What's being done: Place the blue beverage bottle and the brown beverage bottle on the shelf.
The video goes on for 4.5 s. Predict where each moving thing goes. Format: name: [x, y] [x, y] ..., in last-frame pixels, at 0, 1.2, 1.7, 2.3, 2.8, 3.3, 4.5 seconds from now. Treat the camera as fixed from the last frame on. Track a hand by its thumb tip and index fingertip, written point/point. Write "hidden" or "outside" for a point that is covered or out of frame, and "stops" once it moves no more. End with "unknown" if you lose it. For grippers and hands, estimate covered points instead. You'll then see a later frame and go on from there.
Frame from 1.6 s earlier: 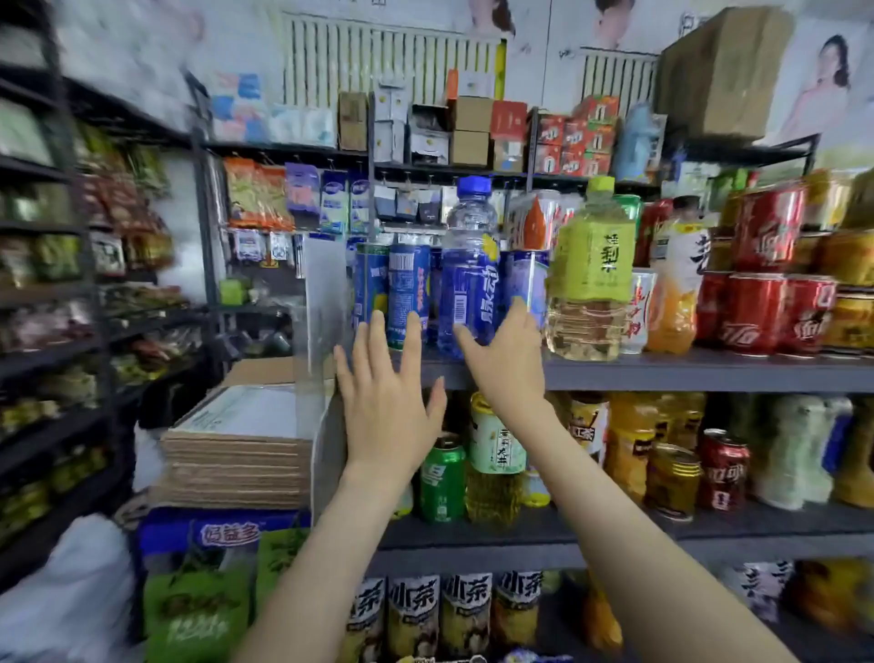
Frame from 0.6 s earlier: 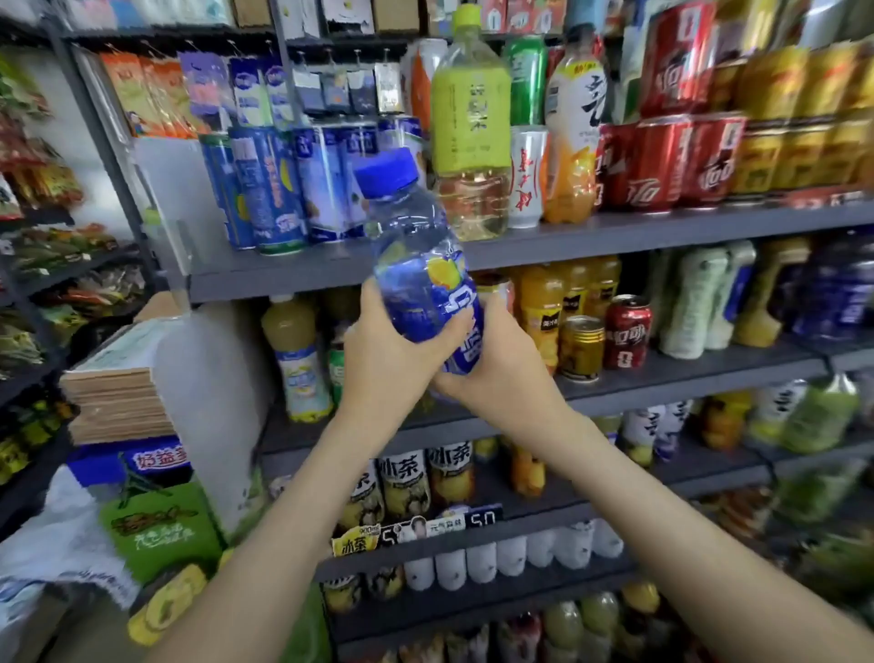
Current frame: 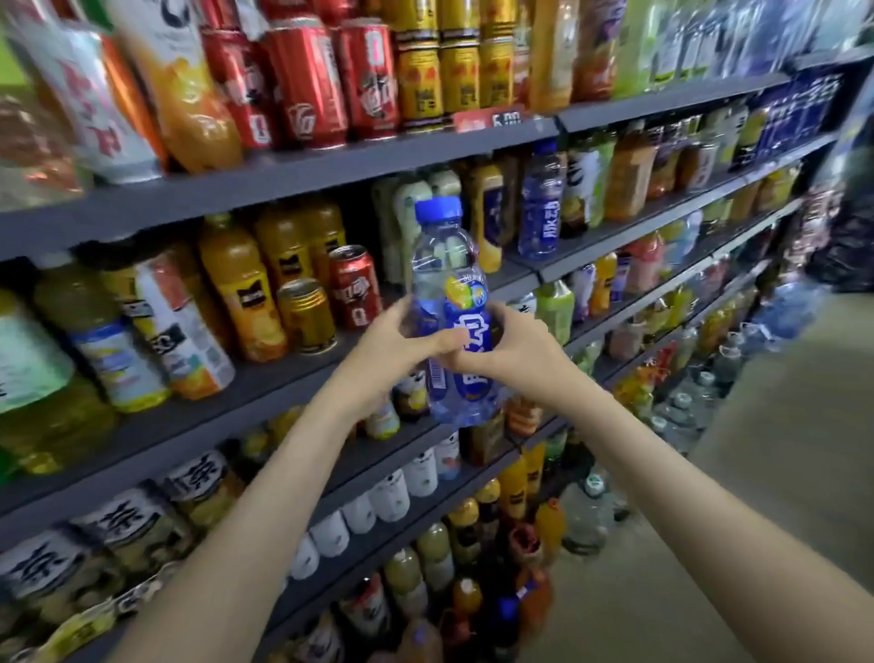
blue Mizone drink bottle: [453, 314] [843, 157] [820, 125] [797, 115] [786, 119] [776, 124] [734, 133]
brown tea bottle with yellow label: hidden [744, 132] [744, 132] [738, 122] [743, 125] [754, 135] [756, 159]
left hand: [474, 338]/[456, 303] [790, 177]/[772, 167] [778, 139]/[761, 123] [760, 118]/[747, 99] [764, 121]/[755, 103] [783, 130]/[765, 118] [790, 132]/[753, 137]
right hand: [436, 354]/[456, 318] [820, 176]/[827, 171] [806, 141]/[807, 137] [793, 132]/[790, 126] [789, 133]/[781, 127] [779, 138]/[768, 132] [777, 137]/[759, 132]

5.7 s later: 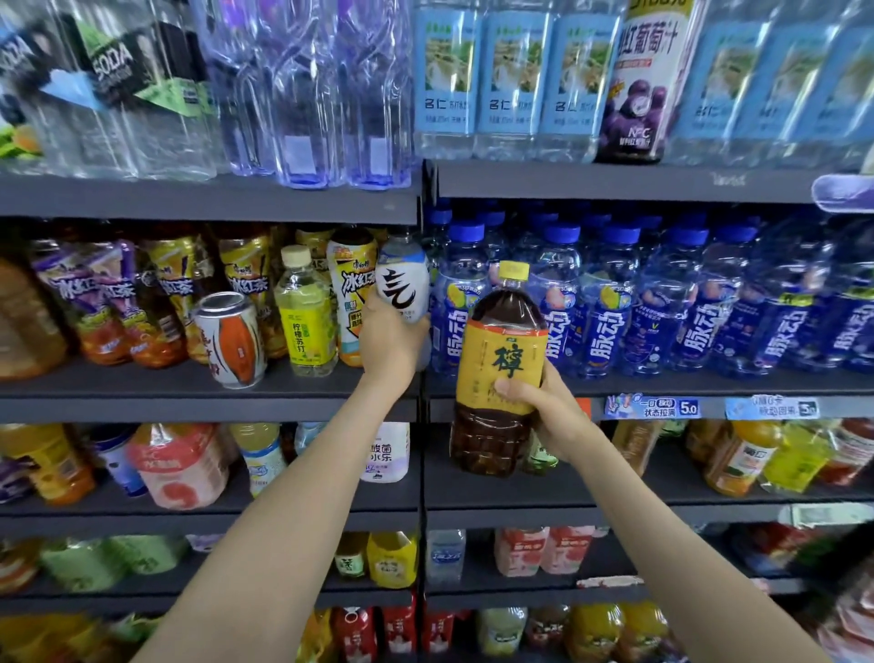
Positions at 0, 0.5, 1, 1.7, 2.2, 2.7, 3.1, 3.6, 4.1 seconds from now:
brown tea bottle with yellow label: [498, 372] [468, 369] [475, 371] [603, 513] [759, 558] [742, 500] [712, 484] [663, 468] [599, 428]
white and light blue sparkling water bottle: [404, 294] [379, 302] [387, 302] [383, 333] stops
clear honey water bottle with yellow striped neck: [589, 439] [589, 439] [589, 439] [589, 439] [589, 439] [589, 439] [586, 408] [590, 457] [545, 485]
left hand: [425, 314]/[385, 295] [402, 320]/[366, 306] [406, 326]/[368, 303] [627, 571]/[576, 493] [769, 612]/[698, 532] [616, 460]/[597, 426] [609, 426]/[576, 403] [614, 472]/[583, 446] [566, 495]/[537, 470]
right hand: [490, 396]/[495, 356] [466, 386]/[462, 351] [468, 394]/[469, 358] [607, 537]/[576, 492] [725, 573]/[765, 549] [716, 502]/[755, 480] [681, 492]/[720, 471] [635, 475]/[674, 456] [564, 444]/[621, 425]

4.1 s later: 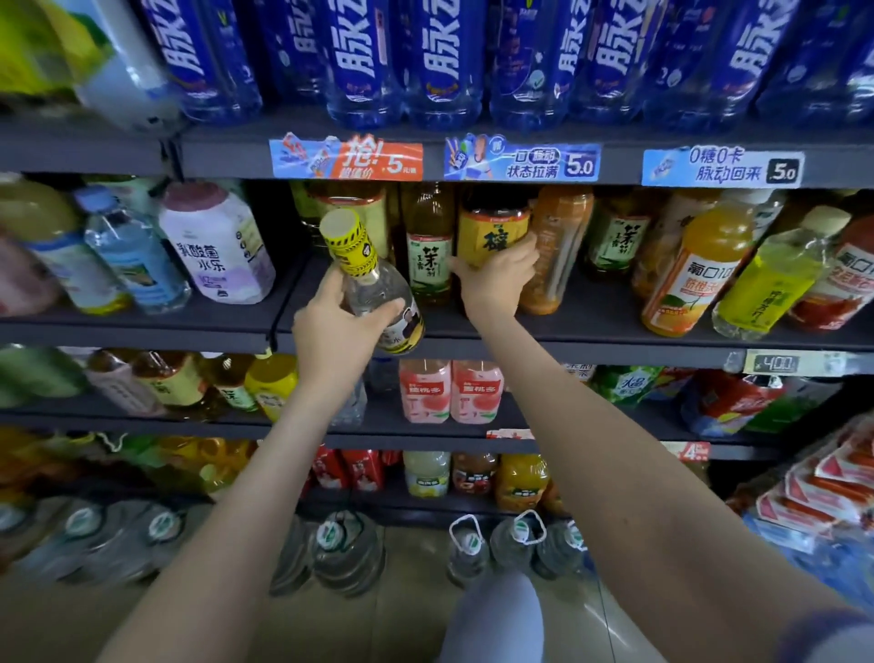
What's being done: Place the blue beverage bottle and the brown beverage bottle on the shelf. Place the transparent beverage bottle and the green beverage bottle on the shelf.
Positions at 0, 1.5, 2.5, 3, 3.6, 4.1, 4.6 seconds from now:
clear honey water bottle with yellow striped neck: [373, 284] hidden outside outside outside stops

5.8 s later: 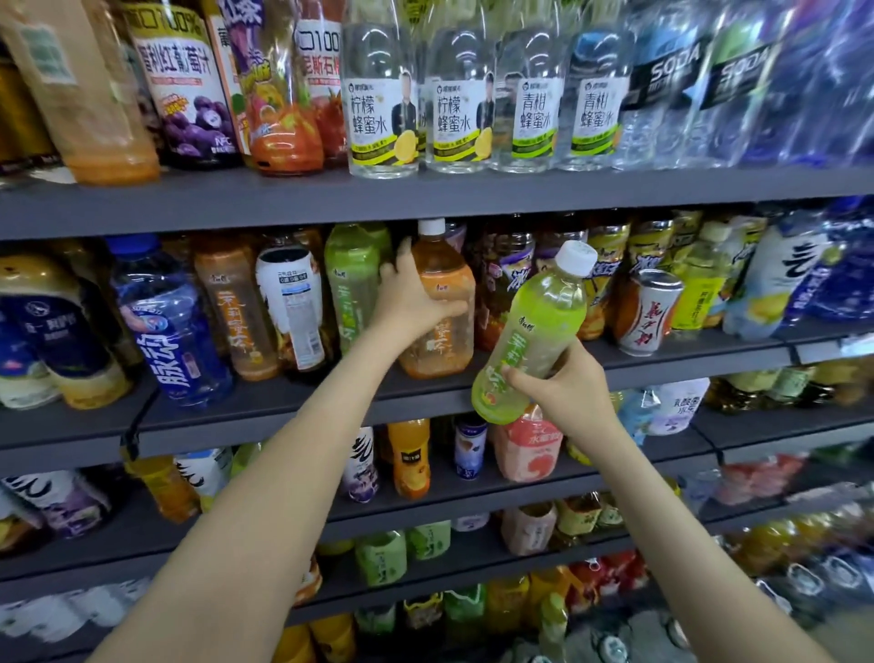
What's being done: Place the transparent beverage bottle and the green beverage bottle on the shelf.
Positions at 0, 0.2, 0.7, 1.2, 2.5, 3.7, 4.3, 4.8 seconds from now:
green tea bottle with white cap: [533, 335] [545, 335] [464, 305] [407, 297] [408, 326] stops
large orange drink bottle with white cap: [437, 303] [440, 305] [338, 369] [282, 420] [415, 634] outside [419, 568] [428, 525]
left hand: [472, 301]/[408, 237] [468, 310]/[410, 252] [363, 360]/[289, 311] [315, 413]/[242, 352] [432, 650]/[402, 614] outside [341, 518]/[320, 490] [367, 477]/[336, 469]
right hand: [505, 367]/[530, 336] [515, 365]/[541, 336] [449, 341]/[477, 307] [385, 328]/[430, 288] [410, 637]/[399, 616] outside/[299, 661] [387, 589]/[456, 543] [398, 548]/[462, 511]

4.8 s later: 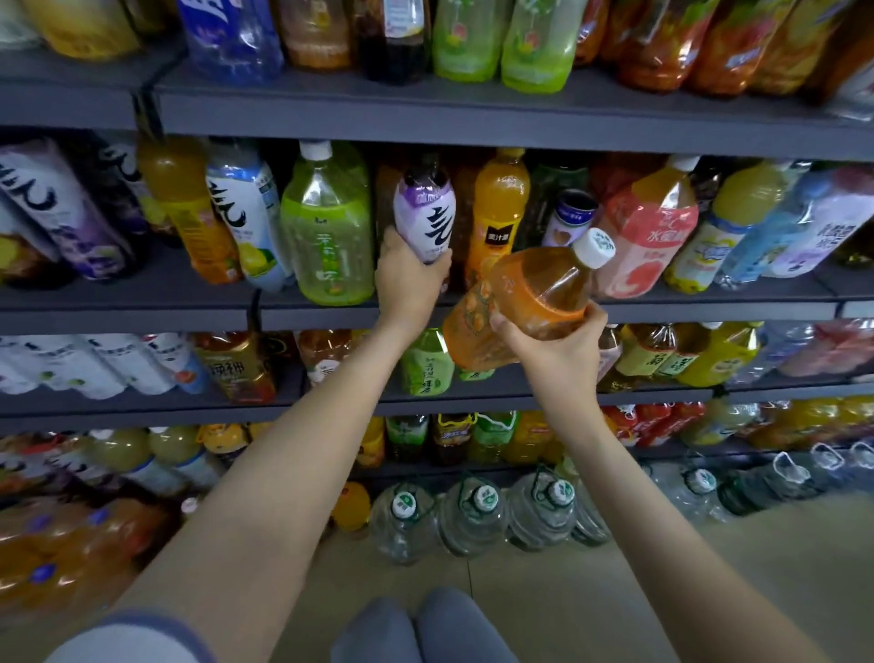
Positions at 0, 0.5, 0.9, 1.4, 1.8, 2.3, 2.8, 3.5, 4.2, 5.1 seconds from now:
large orange drink bottle with white cap: [526, 303] [424, 250] [413, 223] [415, 236] stops
purple and white grape sparkling water bottle: [425, 216] [272, 291] [242, 296] [94, 294] outside [59, 271] [13, 244] outside outside outside
dark cola sparkling water bottle with white label: [20, 239] [20, 239] [20, 239] [20, 239] [20, 239] outside outside outside outside [145, 210]
left hand: [446, 251]/[406, 240] [315, 327]/[269, 306] [286, 335]/[250, 310] [142, 342]/[116, 309] outside outside outside outside outside [25, 274]/outside
right hand: [496, 314]/[571, 292] [384, 257]/[468, 235] [362, 236]/[453, 214] [123, 297]/[199, 278] outside [37, 291]/[101, 268] outside/[56, 253] outside/[37, 200] outside [125, 239]/[167, 201]

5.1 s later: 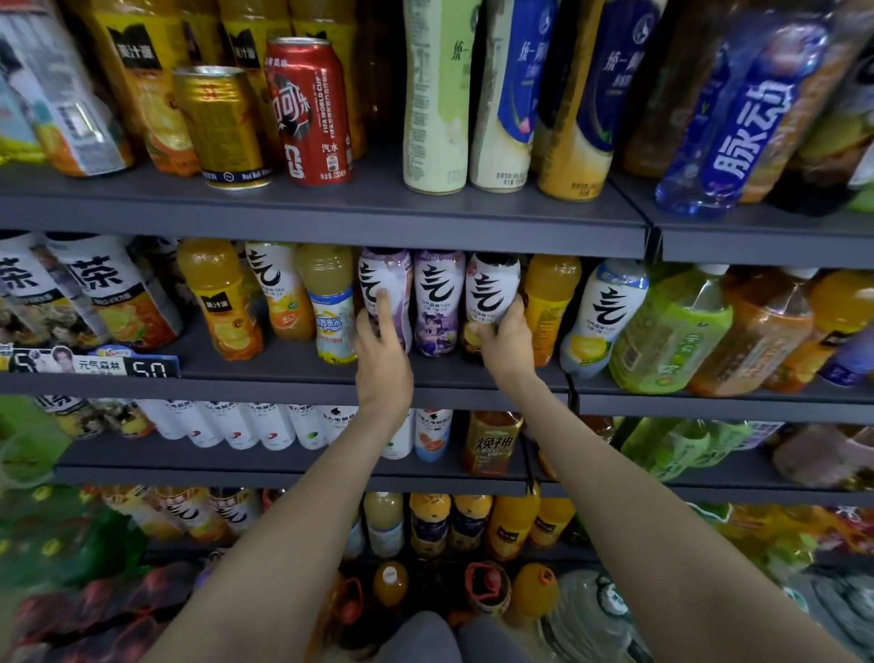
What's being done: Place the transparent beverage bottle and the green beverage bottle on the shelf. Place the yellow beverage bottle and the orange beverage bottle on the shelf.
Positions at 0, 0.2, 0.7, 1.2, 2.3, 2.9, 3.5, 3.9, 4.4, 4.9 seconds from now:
left hand: [393, 354]/[379, 287] [410, 353]/[386, 294] [256, 84]/[250, 63] outside outside unknown
right hand: [480, 326]/[509, 294] [480, 342]/[507, 315] [313, 70]/[300, 28] outside outside unknown

